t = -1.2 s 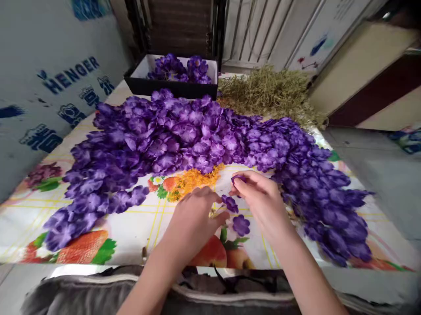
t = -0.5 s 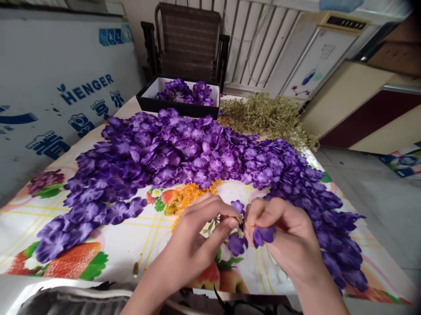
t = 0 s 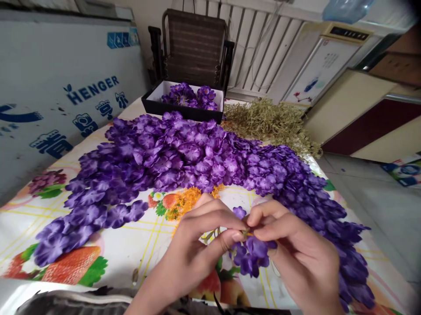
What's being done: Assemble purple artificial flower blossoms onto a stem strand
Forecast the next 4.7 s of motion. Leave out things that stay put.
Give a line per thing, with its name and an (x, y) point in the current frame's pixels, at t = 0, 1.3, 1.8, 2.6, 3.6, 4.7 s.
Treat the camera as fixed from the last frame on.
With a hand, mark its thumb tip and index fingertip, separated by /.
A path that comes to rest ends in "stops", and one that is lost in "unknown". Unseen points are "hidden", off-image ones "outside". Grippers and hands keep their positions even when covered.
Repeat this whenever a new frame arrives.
branched green stem with purple blossoms: (225, 229) (228, 241) (228, 241) hidden hidden (229, 228)
small purple blossom with orange center: (255, 249) (227, 205) (223, 213) (224, 255) (235, 220) (288, 204)
large purple petal layer: hidden (164, 182) (160, 174) (214, 227) (234, 217) hidden
left hand: (241, 232)/(252, 238) (168, 182)/(170, 178) (158, 177)/(159, 173) (199, 223)/(212, 215) (221, 222)/(226, 228) (226, 226)/(228, 233)
right hand: (258, 235)/(256, 243) (221, 207)/(224, 207) (217, 213)/(221, 212) (221, 252)/(220, 255) (221, 226)/(226, 212) (287, 205)/(287, 200)

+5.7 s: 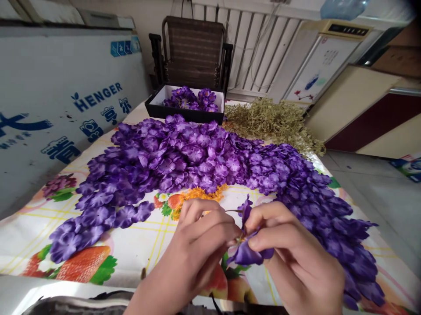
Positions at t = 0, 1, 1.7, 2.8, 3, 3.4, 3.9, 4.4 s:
branched green stem with purple blossoms: (239, 220) (229, 214) (232, 215) (226, 220) (227, 211) (226, 219) (228, 218) (226, 221)
small purple blossom with orange center: (249, 251) (244, 250) (250, 251) (240, 236) (243, 237) (246, 234) (245, 236) (236, 240)
left hand: (229, 239)/(243, 244) (227, 246)/(237, 245) (234, 249)/(244, 247) (227, 232)/(234, 237) (222, 234)/(235, 241) (235, 234)/(239, 240) (232, 242)/(236, 249) (228, 242)/(225, 253)
right hand: (256, 239)/(252, 252) (240, 238)/(248, 258) (243, 236)/(255, 256) (246, 235)/(256, 233) (245, 232)/(245, 234) (246, 227)/(245, 236) (244, 228)/(239, 237) (243, 228)/(241, 241)

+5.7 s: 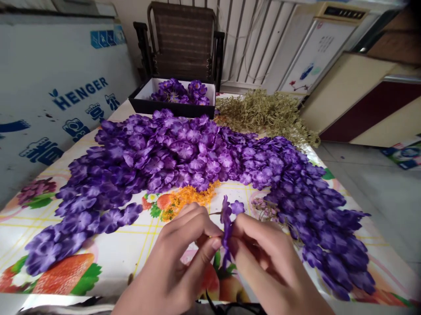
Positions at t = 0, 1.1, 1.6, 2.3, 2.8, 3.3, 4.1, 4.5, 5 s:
branched green stem with purple blossoms: (220, 220) (220, 232) (222, 238) (207, 235) (209, 259) stops
small purple blossom with orange center: (227, 236) (229, 227) (235, 226) hidden hidden hidden hidden hidden hidden
small purple petal layer: (237, 207) (237, 207) (237, 207) (237, 207) (237, 207) (240, 213) (212, 212) (206, 215) (228, 215)
orange plastic stamen: hidden hidden hidden (212, 194) (240, 188) (234, 198) (217, 227) (211, 221) hidden
left hand: (217, 237)/(216, 254) (219, 220)/(222, 230) (218, 223)/(216, 235) (206, 258)/(209, 266) (185, 194)/(187, 204) (216, 206)/(219, 216) (212, 219)/(211, 222) (207, 223)/(206, 227) (162, 189)/(169, 194)
right hand: (228, 243)/(239, 267) (229, 225)/(242, 243) (236, 229)/(248, 235) (215, 198)/(209, 196) (243, 192)/(239, 194) (248, 212)/(239, 215) (222, 228)/(215, 226) (215, 223)/(214, 229) (224, 217)/(220, 219)

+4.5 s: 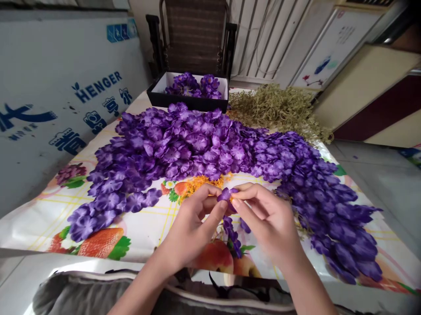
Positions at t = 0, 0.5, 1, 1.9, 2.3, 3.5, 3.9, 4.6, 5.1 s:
branched green stem with purple blossoms: (230, 234) (230, 234) (230, 234) (230, 234) (230, 234) (230, 234) (230, 234) (235, 212) (229, 211)
small purple petal layer: (227, 194) (244, 196) (240, 188) (240, 199) (255, 221) (258, 205) (257, 194) (263, 202) (246, 204)
large purple petal layer: hidden hidden (165, 160) (188, 169) (239, 206) (256, 209) hidden hidden hidden
left hand: (228, 200)/(227, 204) (184, 172)/(188, 178) (169, 163)/(172, 156) (181, 173)/(190, 174) (224, 215)/(241, 231) (237, 210)/(266, 213) (208, 226)/(212, 232) (236, 209)/(233, 226) (228, 196)/(227, 212)
right hand: (234, 201)/(235, 205) (240, 199)/(237, 200) (234, 189)/(233, 190) (237, 197)/(236, 201) (252, 217)/(255, 220) (256, 211)/(264, 212) (256, 193)/(257, 190) (263, 201)/(260, 196) (245, 204)/(242, 202)

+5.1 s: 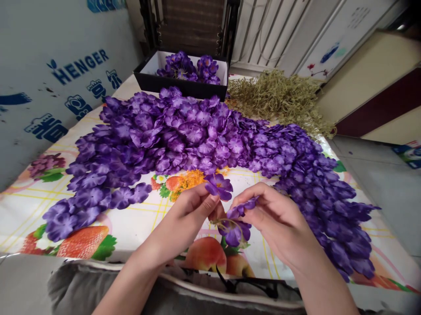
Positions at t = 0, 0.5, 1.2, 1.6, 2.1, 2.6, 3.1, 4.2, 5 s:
branched green stem with purple blossoms: (224, 214) (229, 207) (235, 200) (230, 206) (228, 206) (225, 238) (236, 242) (238, 243) hidden
small purple petal layer: (243, 207) (245, 197) (257, 187) (248, 196) (252, 192) (254, 241) hidden (251, 235) (274, 246)
left hand: (223, 196)/(222, 214) (211, 190)/(214, 205) (232, 206)/(228, 205) (228, 200)/(226, 197) (229, 202)/(228, 204) (244, 231)/(243, 229) (232, 236)/(230, 233) (237, 228)/(241, 237) (257, 247)/(265, 250)
right hand: (242, 206)/(239, 204) (246, 195)/(241, 194) (257, 186)/(255, 183) (248, 195)/(245, 195) (251, 194)/(251, 191) (253, 226)/(257, 247) (255, 238)/(247, 258) (252, 228)/(253, 218) (275, 238)/(273, 251)

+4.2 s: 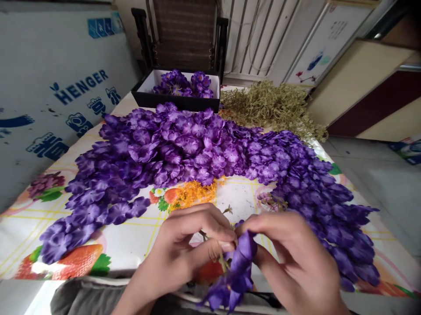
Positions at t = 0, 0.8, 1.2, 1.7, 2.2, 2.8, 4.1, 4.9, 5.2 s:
branched green stem with purple blossoms: hidden hidden hidden hidden (195, 194) (187, 197) (232, 205) (233, 199) (233, 199)
small purple petal layer: (245, 249) (266, 260) (264, 288) (227, 258) hidden hidden hidden hidden hidden
orange plastic stamen: hidden hidden hidden hidden hidden (216, 197) (284, 208) (291, 203) (284, 198)
left hand: (231, 243)/(235, 253) (251, 262)/(259, 264) (253, 289)/(255, 308) (220, 268)/(217, 279) (190, 195)/(190, 195) (188, 198)/(189, 197) (230, 237)/(237, 235) (233, 225)/(230, 231) (233, 221)/(232, 212)
right hand: (247, 242)/(245, 233) (267, 252)/(266, 265) (268, 280)/(269, 305) (230, 259)/(229, 277) (246, 212)/(240, 211) (221, 208)/(215, 208) (287, 212)/(283, 207) (296, 209)/(285, 199) (283, 198)/(281, 195)

